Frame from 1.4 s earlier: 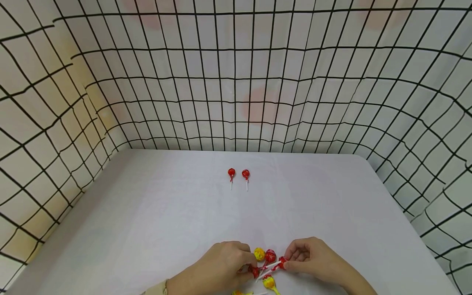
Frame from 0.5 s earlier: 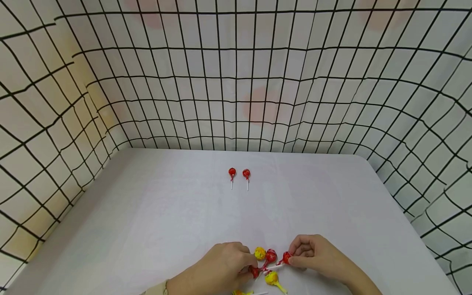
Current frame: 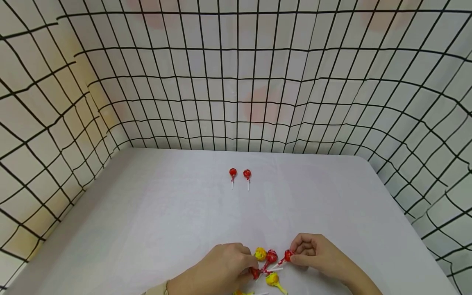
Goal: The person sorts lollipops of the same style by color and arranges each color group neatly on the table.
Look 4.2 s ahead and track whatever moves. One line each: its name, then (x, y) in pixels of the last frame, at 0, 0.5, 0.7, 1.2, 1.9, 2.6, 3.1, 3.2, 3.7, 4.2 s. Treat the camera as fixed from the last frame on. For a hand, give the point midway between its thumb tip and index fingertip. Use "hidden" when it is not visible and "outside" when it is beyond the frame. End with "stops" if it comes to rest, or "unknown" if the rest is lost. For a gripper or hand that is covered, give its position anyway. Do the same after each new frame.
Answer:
red lollipop: (285, 259) (286, 256) (287, 251) (288, 231) (273, 190) (266, 179) (263, 177) (262, 176) (261, 176) (256, 170)
right hand: (293, 254) (293, 250) (294, 246) (292, 225) (277, 184) (268, 173) stops

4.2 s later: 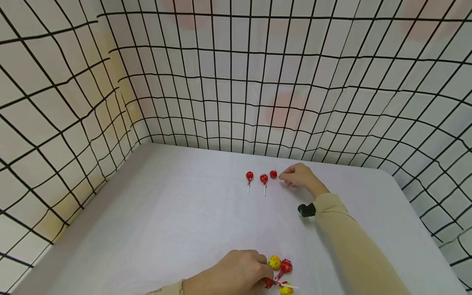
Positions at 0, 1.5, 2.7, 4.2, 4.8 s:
right hand: (284, 177) (280, 166) (284, 191) (282, 193) (282, 194)

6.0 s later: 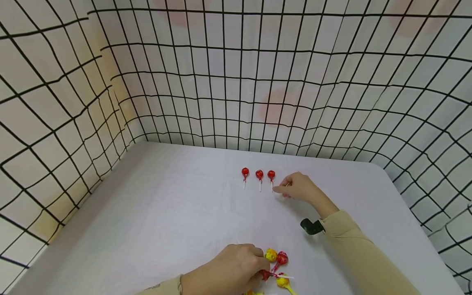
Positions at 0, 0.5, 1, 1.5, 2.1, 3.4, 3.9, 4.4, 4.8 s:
right hand: (280, 191) (284, 217) (288, 240) (288, 253) stops

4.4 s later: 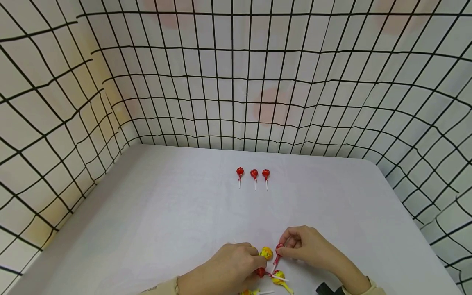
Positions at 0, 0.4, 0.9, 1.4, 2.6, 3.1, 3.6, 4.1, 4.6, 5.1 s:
red lollipop: (263, 273) (263, 273) (260, 270) (257, 265) (250, 254) (229, 220) (218, 194) (219, 182) (221, 178) (223, 175)
left hand: (264, 276) (262, 275) (263, 274) (261, 268) (253, 257) (230, 222) (219, 196) (220, 183) (223, 178) (228, 174)

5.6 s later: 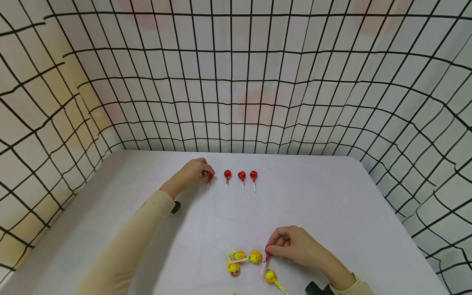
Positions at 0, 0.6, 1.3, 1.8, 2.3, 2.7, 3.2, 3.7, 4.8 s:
left hand: (215, 176) (216, 174) (218, 174) (216, 172) (213, 174) (213, 184) (212, 205) (215, 226) (230, 294)

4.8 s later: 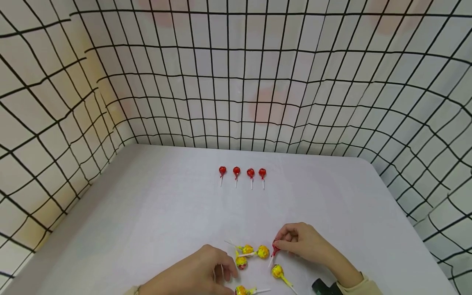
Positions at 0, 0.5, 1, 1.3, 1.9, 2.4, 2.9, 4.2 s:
red lollipop: (275, 249) (275, 248) (276, 246) (280, 234) (282, 199) (278, 181) (276, 176) (275, 176)
right hand: (278, 244) (278, 244) (279, 241) (283, 229) (285, 194) (281, 177) (278, 171) (279, 171)

